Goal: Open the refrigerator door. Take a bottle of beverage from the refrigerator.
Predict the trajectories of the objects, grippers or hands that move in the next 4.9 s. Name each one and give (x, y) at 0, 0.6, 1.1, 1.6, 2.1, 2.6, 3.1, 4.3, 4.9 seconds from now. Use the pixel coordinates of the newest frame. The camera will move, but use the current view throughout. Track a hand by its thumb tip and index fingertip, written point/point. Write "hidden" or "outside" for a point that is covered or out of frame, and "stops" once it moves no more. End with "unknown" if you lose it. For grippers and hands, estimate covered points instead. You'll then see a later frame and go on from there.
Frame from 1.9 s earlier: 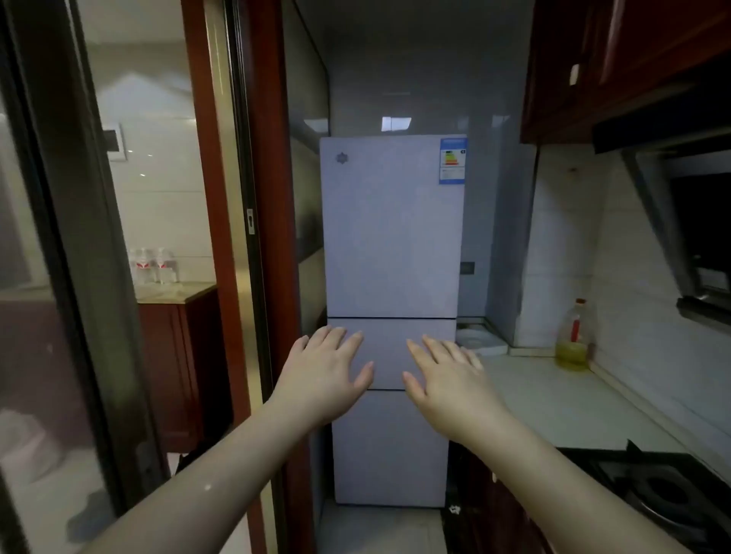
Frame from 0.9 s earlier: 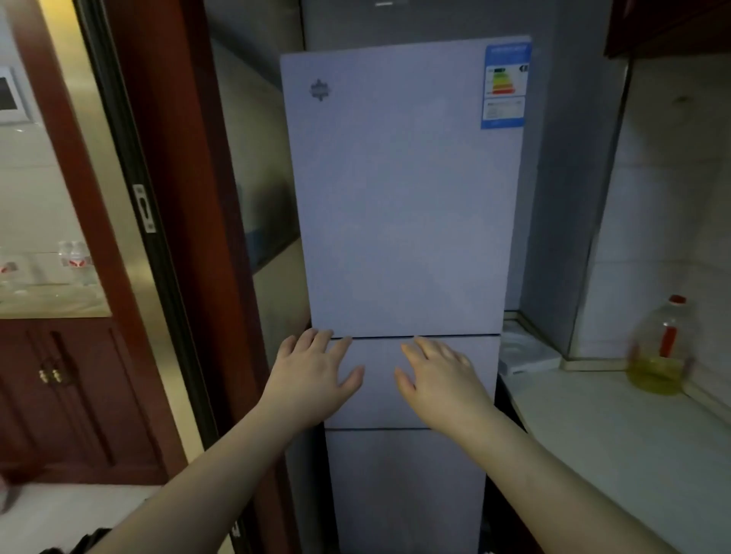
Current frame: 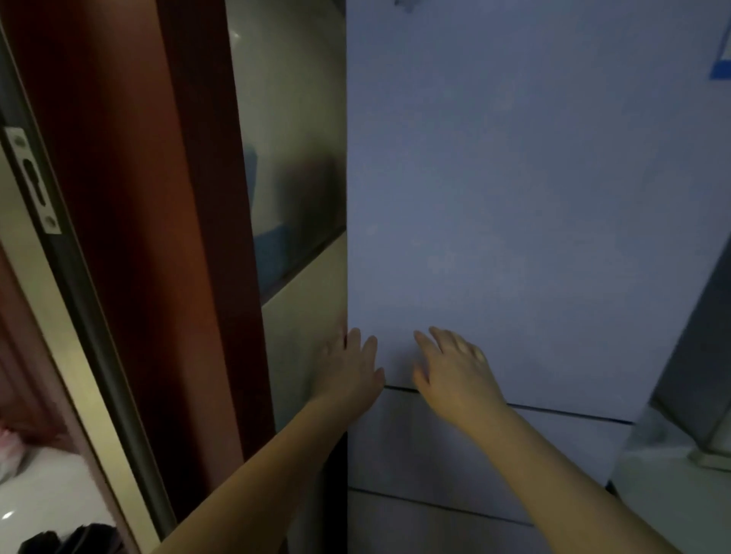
white upper refrigerator door: (520, 183) (516, 177) (520, 182) (552, 197) (635, 236) (705, 307) outside outside outside
left hand: (381, 361)/(370, 329) (389, 301)/(350, 292) (365, 306)/(354, 308) (359, 369)/(351, 366) (433, 517)/(407, 462) outside/(487, 530) outside (523, 417)/(520, 342) (523, 339)/(514, 290)
right hand: (414, 358)/(415, 323) (412, 331)/(414, 306) (400, 329)/(401, 303) (371, 372)/(366, 320) (405, 452)/(404, 389) outside/(570, 532) outside (582, 384)/(570, 343) (553, 310)/(547, 288)

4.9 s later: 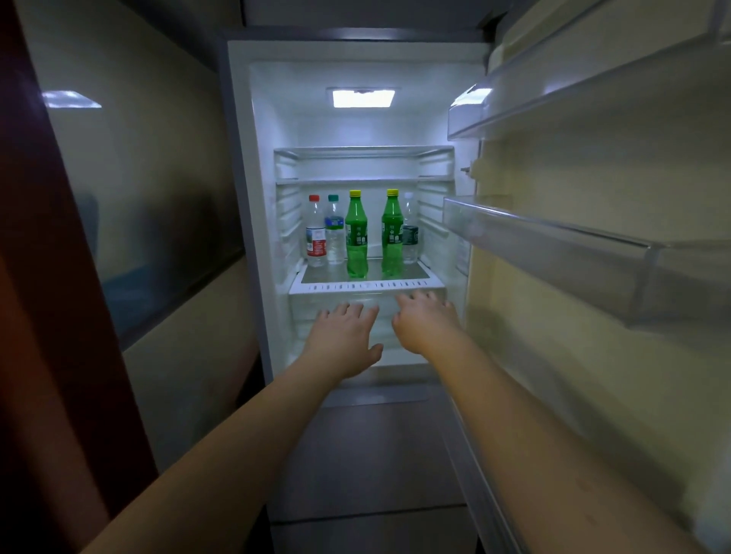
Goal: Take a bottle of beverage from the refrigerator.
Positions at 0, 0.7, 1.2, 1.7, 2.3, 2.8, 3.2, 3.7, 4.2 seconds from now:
green soda bottle with yellow cap: (392, 234) (392, 234) (392, 234) (393, 234) (395, 235) (395, 237) (392, 243) (398, 253) (403, 287)
left hand: (382, 341)/(374, 300) (374, 277)/(365, 258) (395, 238)/(384, 218) (406, 217)/(377, 205) (409, 225)/(394, 219) (409, 225)/(395, 216) (406, 231)/(393, 221) (415, 239)/(400, 224) (432, 271)/(409, 252)
right hand: (401, 313)/(400, 295) (395, 273)/(400, 262) (399, 264)/(402, 251) (397, 254)/(397, 250) (409, 264)/(403, 261) (410, 262)/(398, 264) (409, 272)/(398, 278) (399, 288)/(396, 295) (415, 335)/(411, 345)

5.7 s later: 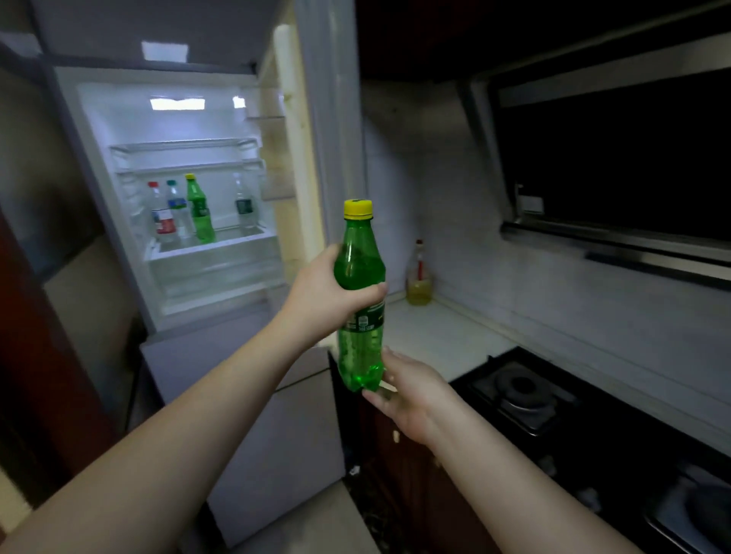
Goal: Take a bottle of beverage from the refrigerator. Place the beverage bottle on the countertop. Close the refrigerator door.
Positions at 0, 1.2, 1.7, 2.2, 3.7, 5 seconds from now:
green soda bottle with yellow cap: (360, 297) hidden hidden outside outside outside
left hand: (386, 287)/(365, 266) outside unknown
right hand: (377, 348)/(363, 348) outside outside outside outside outside

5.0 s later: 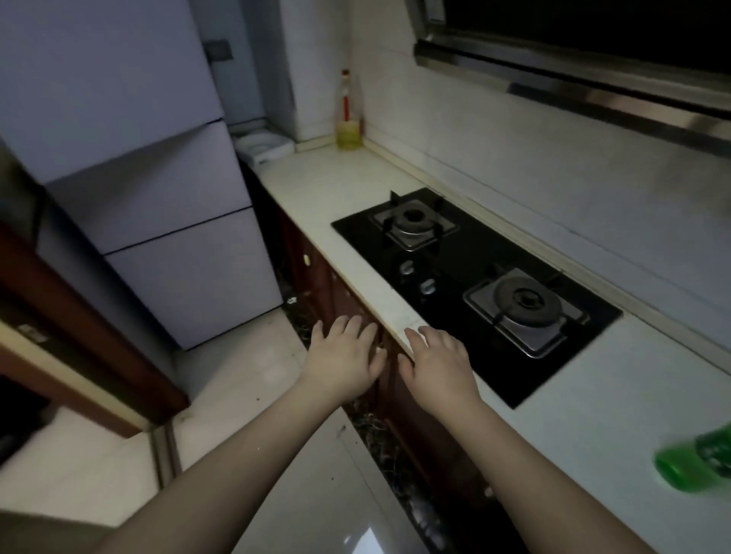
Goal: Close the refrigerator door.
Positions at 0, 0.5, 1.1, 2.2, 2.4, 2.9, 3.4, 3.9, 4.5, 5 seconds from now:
white upper refrigerator door: (103, 57) (103, 57) (103, 57) (103, 57) (103, 57) outside outside outside outside outside
left hand: (385, 347)/(374, 317) (261, 306)/(249, 278) (198, 216)/(181, 195) (51, 132)/(33, 111) (39, 115)/(20, 92) (27, 109)/outside (12, 93)/outside (20, 84)/outside (10, 78)/outside (19, 90)/outside
right hand: (400, 353)/(408, 327) (285, 304)/(290, 273) (219, 214)/(217, 193) (66, 126)/(62, 104) (54, 113)/(47, 88) (31, 76)/(25, 54) (33, 80)/(24, 58) (37, 84)/(20, 58) (40, 89)/(21, 57) (42, 78)/(34, 63)

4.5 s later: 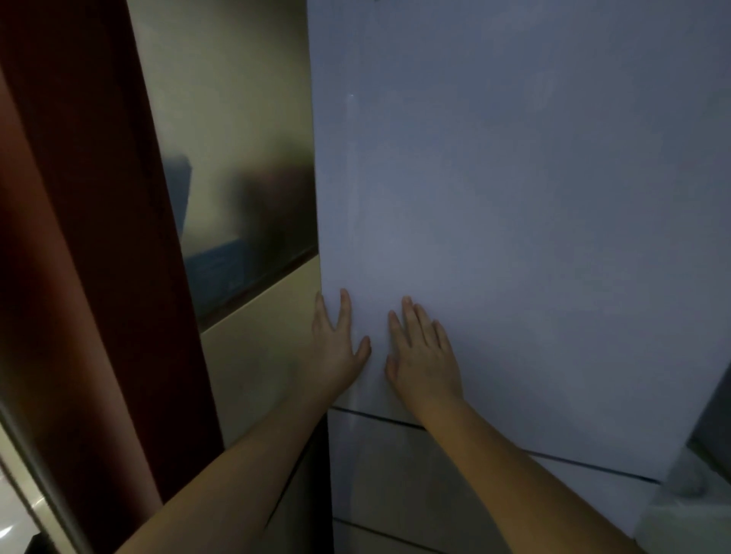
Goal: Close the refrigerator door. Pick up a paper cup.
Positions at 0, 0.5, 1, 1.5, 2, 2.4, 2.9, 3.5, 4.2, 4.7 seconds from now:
white upper refrigerator door: (520, 200) (516, 219) (516, 219) (516, 219) (516, 219) (516, 219) (516, 219) hidden hidden hidden
left hand: (370, 335)/(338, 289) (368, 369)/(357, 319) (364, 468)/(354, 396) outside unknown
right hand: (393, 362)/(398, 316) (404, 369)/(407, 336) (410, 460)/(413, 415) outside unknown

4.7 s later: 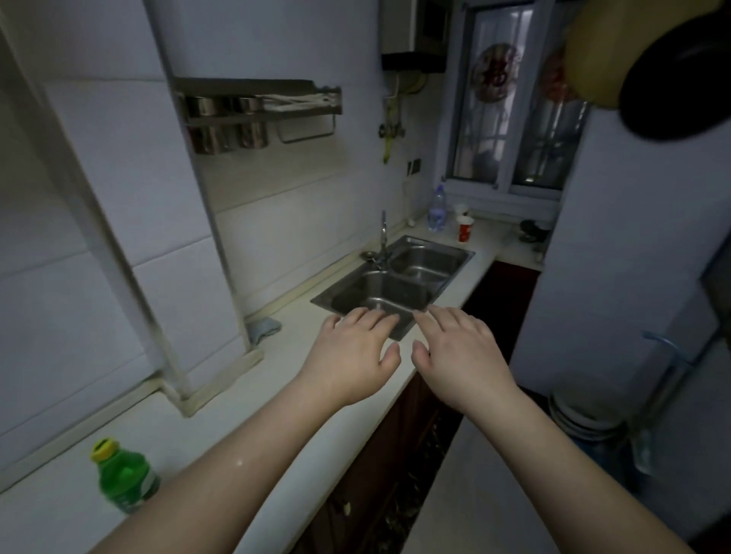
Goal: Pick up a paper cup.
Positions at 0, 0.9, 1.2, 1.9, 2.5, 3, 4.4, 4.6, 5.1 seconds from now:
red paper cup: (465, 228) (465, 228) (465, 228) (465, 228) (465, 228) (465, 228) (460, 211) (461, 205) (455, 201)
left hand: (399, 338)/(398, 305) (492, 259)/(493, 241) (514, 246)/(510, 231) (499, 219)/(494, 209) (490, 201)/(482, 198) (475, 208)/(465, 210) (456, 218)/(450, 220) (448, 216)/(451, 224) (439, 213)/(450, 217)
right hand: (412, 338)/(413, 303) (507, 270)/(513, 248) (533, 249)/(537, 230) (510, 220)/(511, 211) (494, 205)/(495, 198) (480, 203)/(479, 197) (461, 213)/(458, 197) (462, 208)/(458, 190) (455, 202)/(450, 188)

